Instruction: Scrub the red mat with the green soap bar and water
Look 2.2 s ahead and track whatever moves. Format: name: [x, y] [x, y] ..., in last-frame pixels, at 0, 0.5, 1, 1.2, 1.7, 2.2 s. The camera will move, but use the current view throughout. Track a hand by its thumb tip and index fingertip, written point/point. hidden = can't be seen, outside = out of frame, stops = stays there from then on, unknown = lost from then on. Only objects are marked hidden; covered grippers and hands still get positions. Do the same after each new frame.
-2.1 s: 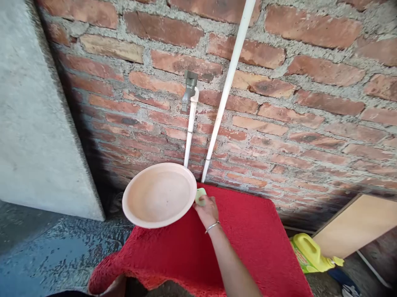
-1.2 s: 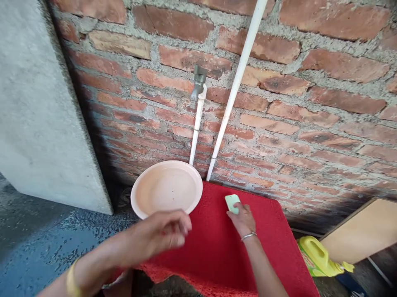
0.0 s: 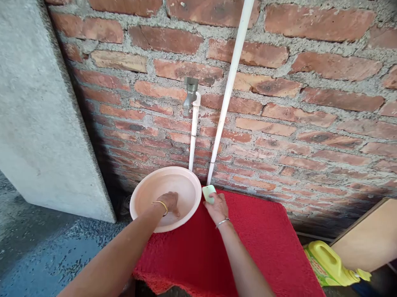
light green soap bar: [210, 194] [261, 204] [240, 209] [208, 205] [231, 214] [284, 232]
right hand: [205, 203]/[208, 199] [258, 209]/[260, 207] [237, 216]/[240, 213] [201, 212]/[206, 210] [228, 221]/[232, 218] [266, 235]/[272, 234]

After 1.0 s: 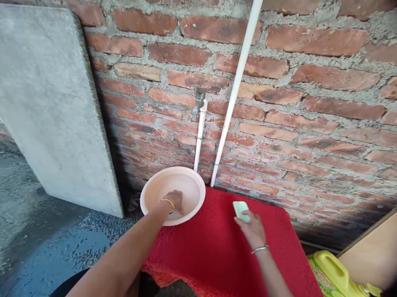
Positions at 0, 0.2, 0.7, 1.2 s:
light green soap bar: [242, 211] [211, 205] [234, 215] [286, 236]
right hand: [239, 217]/[242, 215] [204, 211]/[209, 210] [230, 222]/[234, 220] [267, 238]/[273, 237]

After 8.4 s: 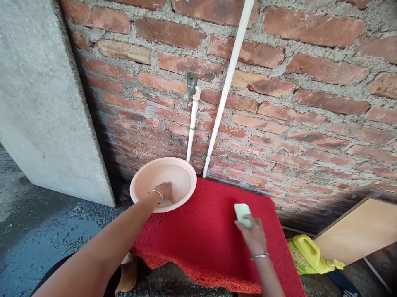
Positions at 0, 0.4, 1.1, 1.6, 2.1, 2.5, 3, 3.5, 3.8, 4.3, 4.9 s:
light green soap bar: [243, 215] [206, 206] [258, 215] [212, 200] [288, 228] [204, 202] [246, 212] [261, 219] [188, 217] [272, 234] [207, 220]
right hand: [239, 222]/[242, 219] [203, 218]/[205, 211] [253, 220]/[256, 219] [209, 210]/[211, 205] [281, 228]/[286, 232] [201, 213]/[203, 206] [243, 219]/[244, 216] [256, 224]/[260, 223] [188, 231]/[188, 222] [266, 239]/[270, 238] [205, 232]/[206, 225]

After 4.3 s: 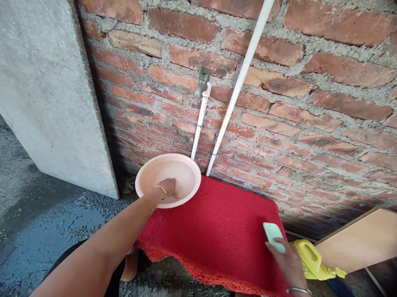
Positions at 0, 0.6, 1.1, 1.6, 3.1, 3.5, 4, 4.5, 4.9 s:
light green soap bar: [274, 237] [209, 219] [234, 225] hidden [240, 248] [246, 275] [228, 220] [273, 219] [203, 186]
right hand: [268, 241]/[272, 241] [207, 230]/[208, 224] [231, 234]/[232, 230] unknown

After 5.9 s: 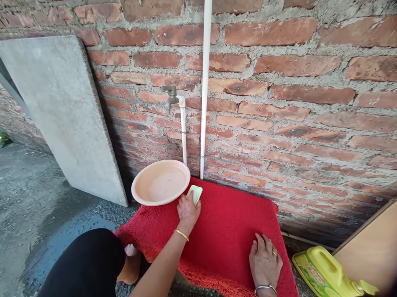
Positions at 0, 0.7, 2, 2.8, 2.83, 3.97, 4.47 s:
light green soap bar: [194, 195] [241, 221] [178, 215] [202, 216] [196, 212] [205, 201] [219, 194]
left hand: [197, 201]/[192, 191] [246, 236]/[239, 215] [179, 222]/[175, 210] [202, 227]/[199, 213] [198, 223]/[195, 210] [209, 208]/[203, 198] [224, 203]/[217, 194]
right hand: [257, 242]/[257, 234] [281, 247]/[285, 247] stops

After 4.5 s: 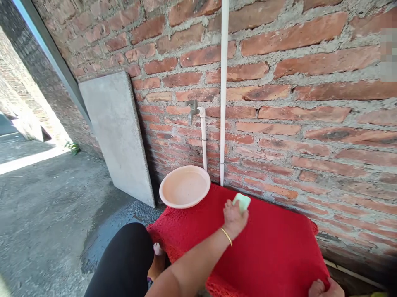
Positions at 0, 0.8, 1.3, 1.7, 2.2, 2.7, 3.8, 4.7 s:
light green soap bar: [241, 203] [304, 242] [236, 193] [301, 236] [217, 199] [294, 253] [264, 230] [253, 239]
left hand: [246, 213]/[239, 203] [309, 254]/[295, 235] [241, 200]/[233, 193] [305, 247]/[291, 228] [221, 204]/[214, 197] [300, 272]/[285, 242] [268, 242]/[261, 229] [257, 253]/[249, 233]

